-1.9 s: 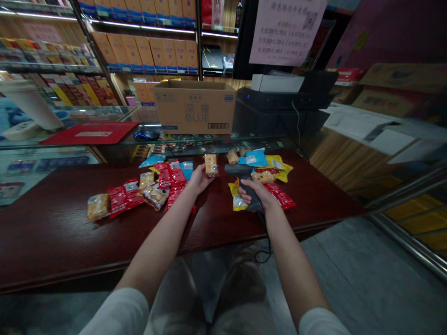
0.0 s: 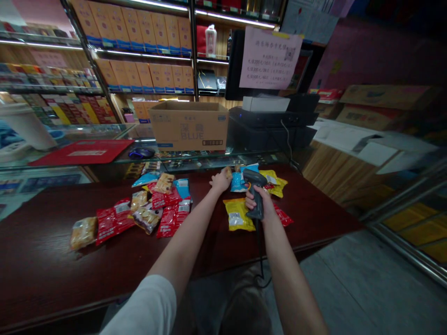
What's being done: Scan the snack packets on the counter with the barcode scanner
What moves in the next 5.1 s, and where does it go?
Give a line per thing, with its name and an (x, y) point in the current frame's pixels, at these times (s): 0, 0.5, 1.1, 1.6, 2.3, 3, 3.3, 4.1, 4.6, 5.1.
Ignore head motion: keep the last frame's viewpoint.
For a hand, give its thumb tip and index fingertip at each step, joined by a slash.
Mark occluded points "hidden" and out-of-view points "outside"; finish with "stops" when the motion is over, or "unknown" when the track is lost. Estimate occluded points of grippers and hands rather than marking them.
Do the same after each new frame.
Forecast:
barcode scanner: (256, 188) (250, 192) (248, 192) (248, 194) (247, 192) (249, 192) (260, 187) (261, 187) (248, 191) (242, 196)
clear-wrapped pastry: (227, 174) (224, 176) (220, 180) (213, 178) (163, 173) (153, 186) stops
blue snack packet: (250, 171) (250, 171) (250, 171) (250, 171) (250, 171) (250, 171) (250, 171) (218, 187) (206, 192) (206, 187)
right hand: (252, 185)/(246, 186) (245, 190)/(246, 195) (242, 194)/(239, 194) (243, 193)/(247, 200) (244, 192)/(246, 202) (247, 189)/(247, 199) (261, 185)/(252, 184) (262, 184)/(254, 184) (244, 191)/(246, 199) (237, 196)/(236, 200)

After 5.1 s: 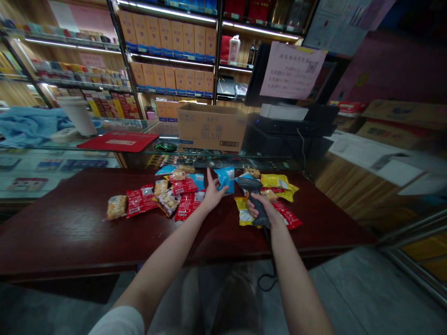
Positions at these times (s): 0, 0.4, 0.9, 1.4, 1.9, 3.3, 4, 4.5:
barcode scanner: (254, 194) (254, 195) (255, 194) (256, 194) (258, 192) (270, 187) (258, 192) (258, 191)
blue snack packet: (225, 180) (226, 179) (227, 180) (227, 181) (202, 167) (197, 175) stops
blue snack packet: (245, 177) (245, 177) (245, 177) (245, 177) (245, 177) (250, 182) (234, 172) (235, 170)
left hand: (229, 186)/(211, 168) (229, 184)/(225, 176) (229, 182)/(228, 180) (228, 182)/(227, 180) (205, 172)/(199, 163) (247, 187)/(234, 178) (231, 178)/(227, 168) (233, 182)/(233, 165)
right hand: (250, 193)/(249, 197) (250, 193)/(246, 195) (250, 194)/(245, 192) (250, 194)/(245, 190) (253, 193)/(246, 192) (268, 186)/(263, 185) (254, 190)/(249, 190) (253, 190)/(249, 189)

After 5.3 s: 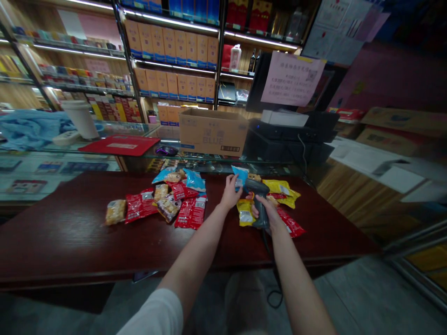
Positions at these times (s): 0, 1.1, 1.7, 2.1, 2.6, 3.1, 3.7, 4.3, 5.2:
barcode scanner: (259, 196) (262, 196) (264, 196) (267, 195) (268, 194) (269, 194) (256, 197) (262, 197) (268, 195)
blue snack packet: (240, 177) (181, 185) (174, 190) stops
yellow snack packet: (246, 213) (246, 213) (246, 213) (249, 211) (246, 205) (231, 183) (229, 177) (212, 173) (202, 188)
left hand: (241, 188)/(239, 174) (183, 190)/(177, 182) (202, 193)/(197, 184) (249, 212)/(240, 204) (238, 195)/(232, 189) (231, 187)/(227, 180) (233, 187)/(226, 170) (214, 182)/(208, 171) (212, 197)/(207, 188)
right hand: (255, 195)/(250, 194) (260, 194)/(254, 193) (260, 194)/(254, 192) (263, 192)/(256, 190) (265, 193)/(258, 190) (266, 192)/(260, 191) (250, 200)/(247, 195) (255, 197)/(252, 194) (266, 194)/(261, 193)

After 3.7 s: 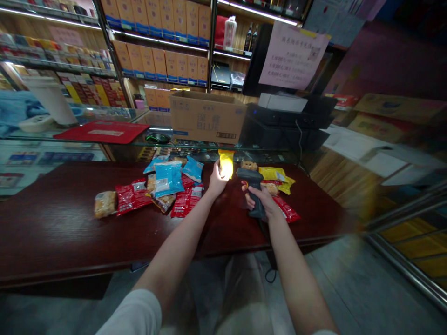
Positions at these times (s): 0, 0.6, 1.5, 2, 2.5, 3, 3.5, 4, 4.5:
barcode scanner: (254, 185) (259, 185) (266, 182) (301, 189) (294, 193) (260, 190) (250, 192) (251, 193) (256, 194)
yellow snack packet: (226, 165) (208, 161) (198, 177) (198, 182) stops
clear-wrapped pastry: (249, 166) (249, 166) (249, 166) (252, 165) (248, 167) (228, 170) (221, 175) (223, 173) (213, 173)
left hand: (229, 175)/(222, 158) (210, 170)/(204, 160) (208, 186)/(203, 177) (249, 172)/(243, 160) (249, 173)/(243, 165) (220, 170)/(226, 173) (216, 176)/(220, 174) (218, 176)/(219, 171) (207, 178)/(206, 168)
right hand: (248, 188)/(244, 183) (253, 185)/(249, 182) (264, 182)/(259, 181) (295, 187)/(291, 191) (291, 193)/(284, 192) (256, 189)/(251, 189) (246, 192)/(241, 194) (246, 193)/(241, 193) (250, 193)/(245, 191)

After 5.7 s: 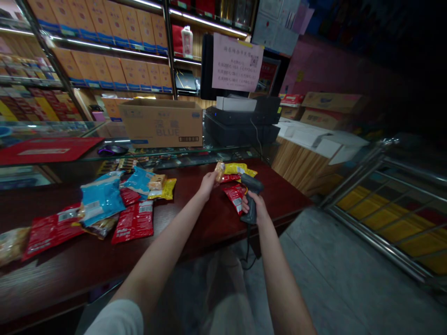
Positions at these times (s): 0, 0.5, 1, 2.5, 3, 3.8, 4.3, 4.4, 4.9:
barcode scanner: (251, 193) (211, 190) (212, 190) (256, 178) (256, 179) (256, 179) (256, 180) (256, 179) (229, 176)
clear-wrapped pastry: (219, 171) (188, 175) (191, 176) (175, 180) stops
yellow snack packet: (235, 168) (235, 168) (235, 168) (236, 169) (234, 170) (234, 170) (231, 163) (225, 160) (184, 171)
left hand: (218, 173)/(219, 175) (185, 176)/(189, 175) (188, 178)/(191, 173) (228, 176)/(225, 164) (220, 171)/(221, 171) (212, 161)/(204, 158) (231, 170)/(226, 164) (225, 167)/(220, 158) (175, 168)/(194, 168)
right hand: (246, 191)/(246, 194) (205, 188)/(204, 190) (206, 190)/(205, 192) (253, 175)/(250, 176) (253, 176)/(250, 177) (254, 177)/(251, 178) (254, 177)/(251, 178) (253, 176)/(251, 178) (225, 175)/(225, 179)

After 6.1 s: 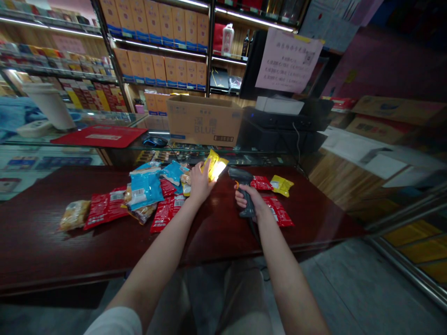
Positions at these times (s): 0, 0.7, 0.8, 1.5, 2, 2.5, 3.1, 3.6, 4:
barcode scanner: (244, 184) (249, 182) (251, 181) (286, 185) (286, 185) (241, 188) (238, 191) stops
yellow snack packet: (216, 167) (178, 173) (181, 173) stops
red snack packet: (261, 183) (261, 183) (261, 183) (259, 181) (241, 172) (216, 175) stops
left hand: (213, 178)/(209, 159) (203, 172)/(203, 162) (209, 176)/(207, 172) (255, 186)/(245, 173) (233, 181)/(230, 168) (213, 181)/(208, 168) (212, 184)/(209, 167) stops
right hand: (238, 186)/(236, 187) (244, 181)/(238, 181) (246, 180)/(240, 179) (283, 183)/(278, 182) (282, 183)/(275, 182) (236, 188)/(230, 189) (232, 192)/(230, 194) (233, 193)/(231, 195) (234, 191)/(231, 192)

